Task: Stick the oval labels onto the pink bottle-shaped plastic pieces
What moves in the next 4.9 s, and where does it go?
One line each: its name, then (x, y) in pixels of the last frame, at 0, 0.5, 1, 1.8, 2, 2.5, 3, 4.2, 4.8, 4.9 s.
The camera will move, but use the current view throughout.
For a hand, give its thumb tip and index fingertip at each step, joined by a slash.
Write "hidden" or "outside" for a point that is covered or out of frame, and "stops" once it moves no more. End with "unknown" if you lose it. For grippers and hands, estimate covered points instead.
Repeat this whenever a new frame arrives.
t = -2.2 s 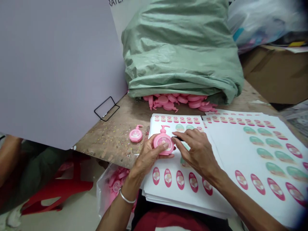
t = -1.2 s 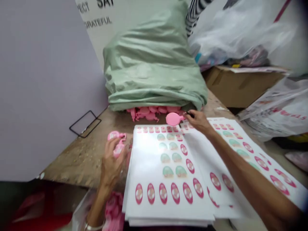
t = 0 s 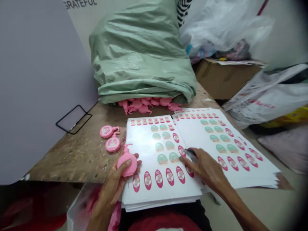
pink bottle-shaped plastic piece: (127, 164) (128, 164) (131, 155) (136, 134) (136, 134) (135, 134) (138, 134) (118, 140) (112, 130) (112, 130)
pink bottle-shaped plastic piece: hidden hidden hidden hidden hidden hidden hidden hidden (142, 125) (140, 137)
small black sticker-lifting tool: (191, 154) (228, 151) (191, 139) (153, 128) (154, 128) (160, 123) (152, 130) (154, 111) (159, 112) (154, 119)
white sticker sheet with green and oval labels: (160, 157) (186, 155) (192, 149) (205, 138) stops
rounded pink picture label: hidden (146, 130) (146, 130) (146, 130) (146, 130) (147, 124) (138, 134) (119, 140) (112, 130) (112, 130)
left hand: (132, 160)/(130, 152) (139, 161)/(132, 151) (136, 149)/(134, 145) (138, 128)/(139, 128) (138, 128)/(139, 128) (134, 126)/(137, 127) (128, 125)/(139, 125) (117, 132)/(118, 134) (136, 125)/(136, 122) (143, 131)/(144, 129)
right hand: (182, 155)/(188, 148) (218, 146)/(217, 152) unknown

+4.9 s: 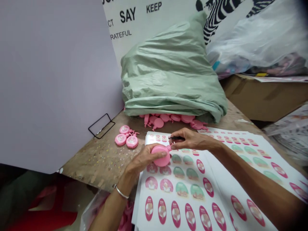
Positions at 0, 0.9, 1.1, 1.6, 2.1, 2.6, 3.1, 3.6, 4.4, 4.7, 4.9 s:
pink bottle-shaped plastic piece: (161, 155) (144, 147) (145, 147) (145, 147) (145, 147) (145, 147) (144, 147) (149, 150) (151, 150) (148, 151) (153, 154)
small black sticker-lifting tool: (178, 139) (162, 143) (163, 144) (163, 144) (161, 142) (162, 143) (166, 140) (167, 146) (167, 147) (166, 141) (159, 142)
left hand: (165, 150)/(165, 147) (147, 140)/(148, 141) (147, 140)/(149, 141) (147, 140)/(148, 141) (146, 141)/(148, 141) (146, 141)/(148, 141) (146, 141)/(146, 142) (140, 140)/(152, 141) (143, 140)/(153, 140) (149, 145)/(150, 142) (150, 152)/(146, 145)
right hand: (171, 143)/(174, 145) (161, 143)/(162, 145) (158, 144)/(161, 146) (161, 143)/(161, 145) (160, 141)/(160, 143) (156, 143)/(160, 144) (159, 139)/(164, 140) (156, 145)/(154, 143) (156, 146)/(155, 144) (155, 146)/(162, 137) (149, 147)/(157, 134)

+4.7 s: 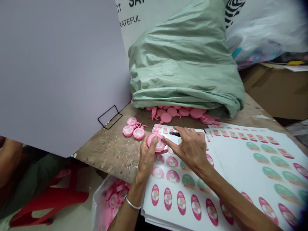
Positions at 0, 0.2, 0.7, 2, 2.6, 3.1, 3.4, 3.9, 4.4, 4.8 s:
pink bottle-shaped plastic piece: (156, 142) (161, 145) (128, 146) (123, 147) stops
pink bottle-shaped plastic piece: (166, 117) (166, 117) (165, 116) (162, 152) (162, 152) (166, 155) (166, 154) (168, 154) (143, 151) (141, 146)
small black sticker-lifting tool: (175, 133) (167, 134) hidden (183, 148) (192, 147) (185, 151) (184, 151) (183, 150) (184, 124) (181, 128)
rounded pink picture label: (157, 142) (161, 143) (128, 145) (123, 146) stops
rounded pink picture label: hidden hidden (173, 150) (173, 150) (173, 149) (166, 154) (167, 153) (168, 154) (144, 151) (142, 149)
left hand: (157, 137)/(158, 134) (158, 144)/(153, 137) (129, 141)/(126, 141) (167, 146)/(166, 146) (157, 140)/(163, 142) (155, 140)/(167, 143) (155, 139)/(168, 143) (163, 143)/(169, 144) (147, 143)/(146, 146) (143, 139)/(139, 137)
right hand: (163, 138)/(171, 129) (157, 139)/(166, 126) (164, 112)/(167, 114) (180, 146)/(181, 149) (179, 145)/(179, 146) (173, 150)/(170, 149) (173, 150)/(170, 147) (173, 149)/(172, 147) (176, 126)/(179, 122) (175, 116)/(176, 114)

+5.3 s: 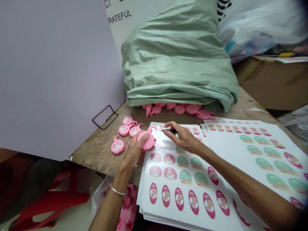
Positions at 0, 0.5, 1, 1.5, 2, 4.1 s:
pink bottle-shaped plastic piece: (146, 140) (152, 134) (150, 134) (156, 137) (157, 137) (133, 137)
small black sticker-lifting tool: (172, 131) (168, 143) (172, 142) (173, 135) (172, 136) hidden
white sticker sheet with pink and green labels: (179, 164) (179, 164) (180, 166) (188, 174) (188, 174) (175, 163)
rounded pink picture label: (156, 146) (156, 146) (158, 145) (157, 136) (157, 137) (133, 136)
left hand: (153, 135)/(153, 134) (155, 128)/(155, 129) (153, 127)/(154, 129) (147, 126)/(158, 128) (147, 127)/(158, 128) (166, 187)/(175, 186)
right hand: (164, 135)/(162, 130) (164, 142)/(165, 144) (163, 142)/(166, 141) (163, 134)/(160, 132) (162, 134)/(161, 132) (196, 112)/(201, 113)

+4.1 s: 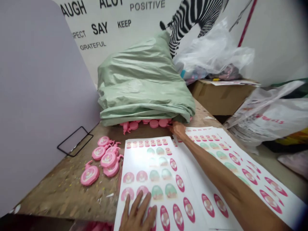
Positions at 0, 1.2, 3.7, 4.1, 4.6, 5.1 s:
pink bottle-shaped plastic piece: (175, 125) (131, 184) (122, 197) (132, 179) (138, 176) (138, 177)
small black sticker-lifting tool: hidden (156, 172) hidden (157, 165) (158, 167) (159, 168)
rounded pink picture label: (141, 176) (141, 176) hidden (128, 184) (137, 177) (138, 178)
left hand: (146, 213)/(155, 209) (138, 174)/(140, 171) (117, 160)/(136, 153) (120, 158)/(142, 157) (127, 159)/(144, 157) (128, 160)/(146, 158)
right hand: (167, 126)/(171, 126) (153, 170)/(154, 173) (146, 10)/(142, 27) (142, 167)/(140, 160) (147, 170)/(143, 165) (147, 170)/(144, 165)

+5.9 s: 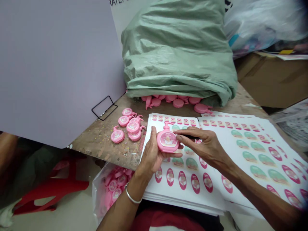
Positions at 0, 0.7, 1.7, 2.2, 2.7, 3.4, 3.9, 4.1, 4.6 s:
pink bottle-shaped plastic piece: (167, 141) (166, 140) (160, 155) (126, 142) (123, 146) stops
pink bottle-shaped plastic piece: hidden hidden hidden (178, 102) (179, 103) (159, 138) (148, 132) (152, 128) (153, 128)
small black sticker-lifting tool: (189, 137) (188, 137) (183, 127) (183, 104) (179, 113) (171, 136) (167, 141) (164, 141) (162, 143)
rounded pink picture label: (168, 139) (167, 139) (160, 154) (139, 149) (123, 145) stops
left hand: (155, 127)/(170, 128) (172, 133)/(174, 132) (164, 150)/(162, 145) (134, 139)/(131, 133) (150, 139)/(151, 143) (160, 134)/(157, 128) (153, 127)/(152, 126) (156, 123)/(156, 124) (157, 123)/(157, 125)
right hand: (177, 137)/(172, 133) (177, 136)/(172, 133) (169, 134)/(172, 121) (176, 105)/(180, 104) (178, 102)/(181, 101) (157, 145)/(163, 131) (164, 141)/(164, 142) (162, 140)/(162, 141) (158, 142)/(161, 144)

